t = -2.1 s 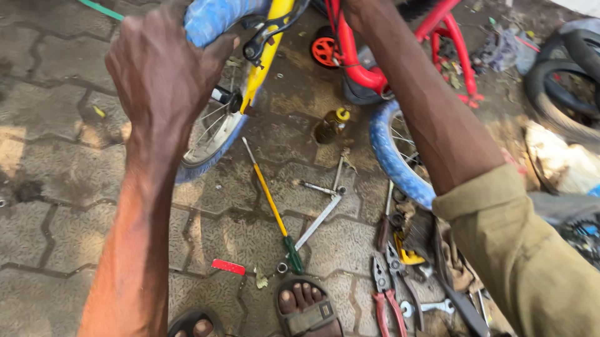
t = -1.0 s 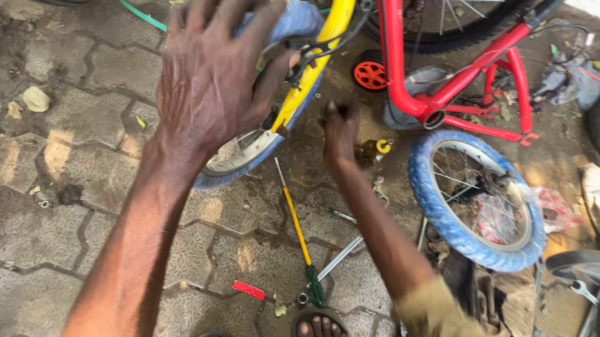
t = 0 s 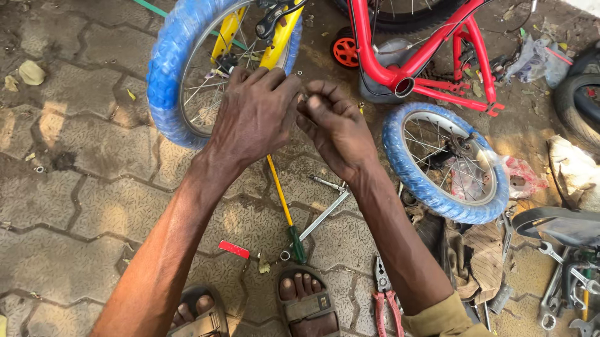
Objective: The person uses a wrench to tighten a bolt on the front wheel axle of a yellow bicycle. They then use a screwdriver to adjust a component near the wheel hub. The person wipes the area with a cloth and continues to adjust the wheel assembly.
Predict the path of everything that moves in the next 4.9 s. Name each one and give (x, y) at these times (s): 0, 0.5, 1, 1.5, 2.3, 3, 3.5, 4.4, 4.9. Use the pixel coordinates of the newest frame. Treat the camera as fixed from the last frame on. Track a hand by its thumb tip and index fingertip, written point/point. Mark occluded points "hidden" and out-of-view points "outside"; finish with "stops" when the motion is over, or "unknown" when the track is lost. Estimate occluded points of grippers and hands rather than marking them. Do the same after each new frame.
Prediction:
black brake caliper: (278, 17) (278, 17) outside outside outside outside outside outside outside
small metal bolt: (304, 96) (318, 35) outside outside outside outside outside hidden hidden
left hand: (290, 104)/(292, 90) (292, 83)/(297, 48) outside outside outside outside outside outside outside/(314, 0)
right hand: (314, 93)/(307, 93) (322, 78)/(317, 68) outside outside outside outside outside outside (313, 46)/(313, 52)

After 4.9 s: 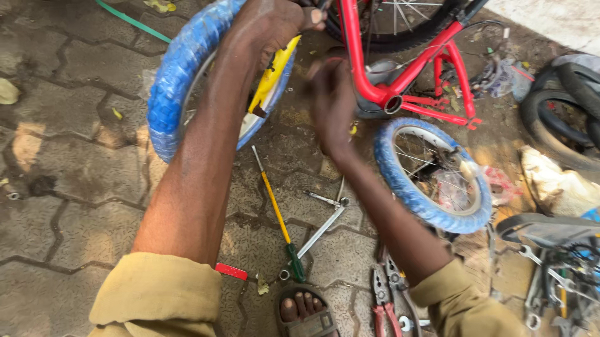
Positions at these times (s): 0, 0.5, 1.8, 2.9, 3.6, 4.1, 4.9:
black brake caliper: (323, 7) outside (329, 4) (321, 9) (309, 6) (324, 6) (327, 8)
small silver nut: (291, 90) hidden hidden (325, 2) outside outside outside
left hand: (322, 17)/(316, 24) (323, 19)/(321, 12) (325, 25)/(330, 9) stops
right hand: (315, 66)/(315, 72) (291, 85)/(292, 85) (328, 75)/(325, 73) (350, 7)/outside outside (327, 19)/outside (335, 14)/outside

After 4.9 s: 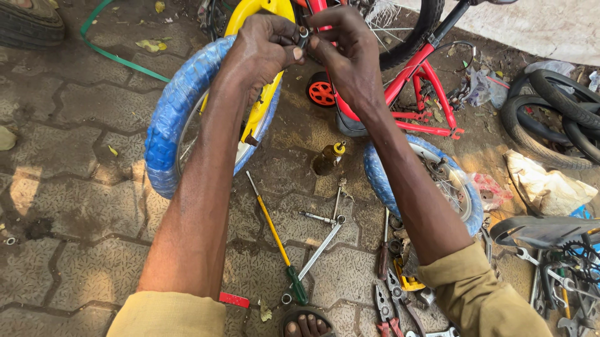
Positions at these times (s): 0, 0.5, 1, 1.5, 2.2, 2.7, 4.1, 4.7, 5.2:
blue-tyred wheel with yellow fork: (202, 117) (202, 117) hidden hidden (213, 134) (169, 148) (230, 150) stops
black brake caliper: (301, 40) (269, 74) (269, 74) (269, 74) (269, 74) (200, 70) hidden hidden hidden
T-handle socket wrench: (331, 221) (331, 221) (331, 221) (326, 203) (295, 186) hidden hidden hidden hidden
small silver nut: (304, 32) (315, 43) stops
left hand: (302, 55)/(306, 39) outside unknown
right hand: (310, 44)/(313, 19) (324, 112)/(322, 102) (318, 219)/(307, 215) (324, 211)/(324, 203) (345, 163)/(338, 134) (207, 27)/(202, 27) (243, 44)/(245, 51) (237, 48)/(231, 50) (210, 74)/(204, 60)

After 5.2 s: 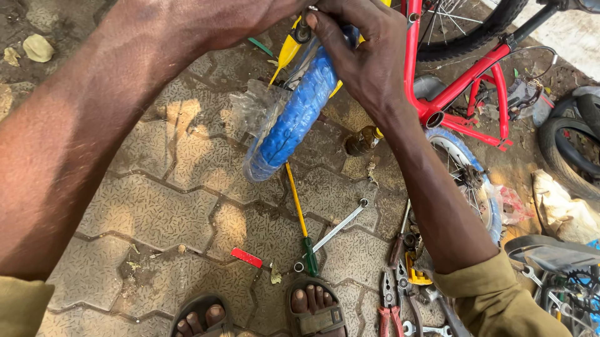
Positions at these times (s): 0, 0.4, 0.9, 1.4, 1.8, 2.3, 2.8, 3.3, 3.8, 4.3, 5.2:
black brake caliper: hidden hidden hidden hidden hidden hidden hidden hidden hidden (313, 28) (327, 17)
T-handle socket wrench: hidden (321, 17) (343, 18) (332, 19) (335, 16) (342, 22) (348, 19) (353, 19) (318, 44) (291, 63) (319, 28)
right hand: (316, 23)/(317, 5) (335, 23)/(333, 24) (353, 17)/(343, 18) (343, 20)/(343, 15) (352, 13)/(349, 17) (362, 12)/(351, 16) (402, 18)/(370, 25) (396, 23)/(367, 33) (370, 16)/(357, 13) (349, 6)/(352, 14) (318, 81)/(334, 40)

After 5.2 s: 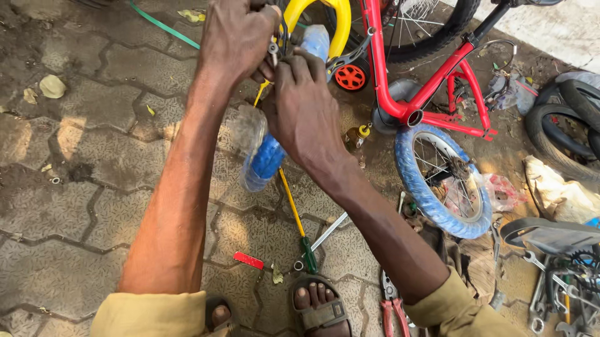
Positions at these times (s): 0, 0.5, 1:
left hand: (273, 4)/(273, 18) outside/(269, 10) outside/(263, 7)
right hand: (277, 91)/(285, 57) (272, 92)/(284, 73) (281, 76)/(294, 63)

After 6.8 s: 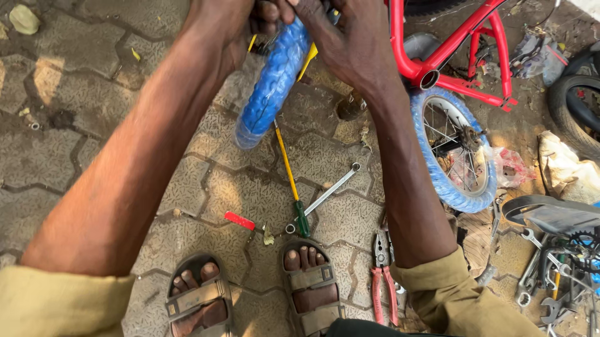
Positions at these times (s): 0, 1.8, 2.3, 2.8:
T-handle socket wrench: hidden hidden (281, 24) outside

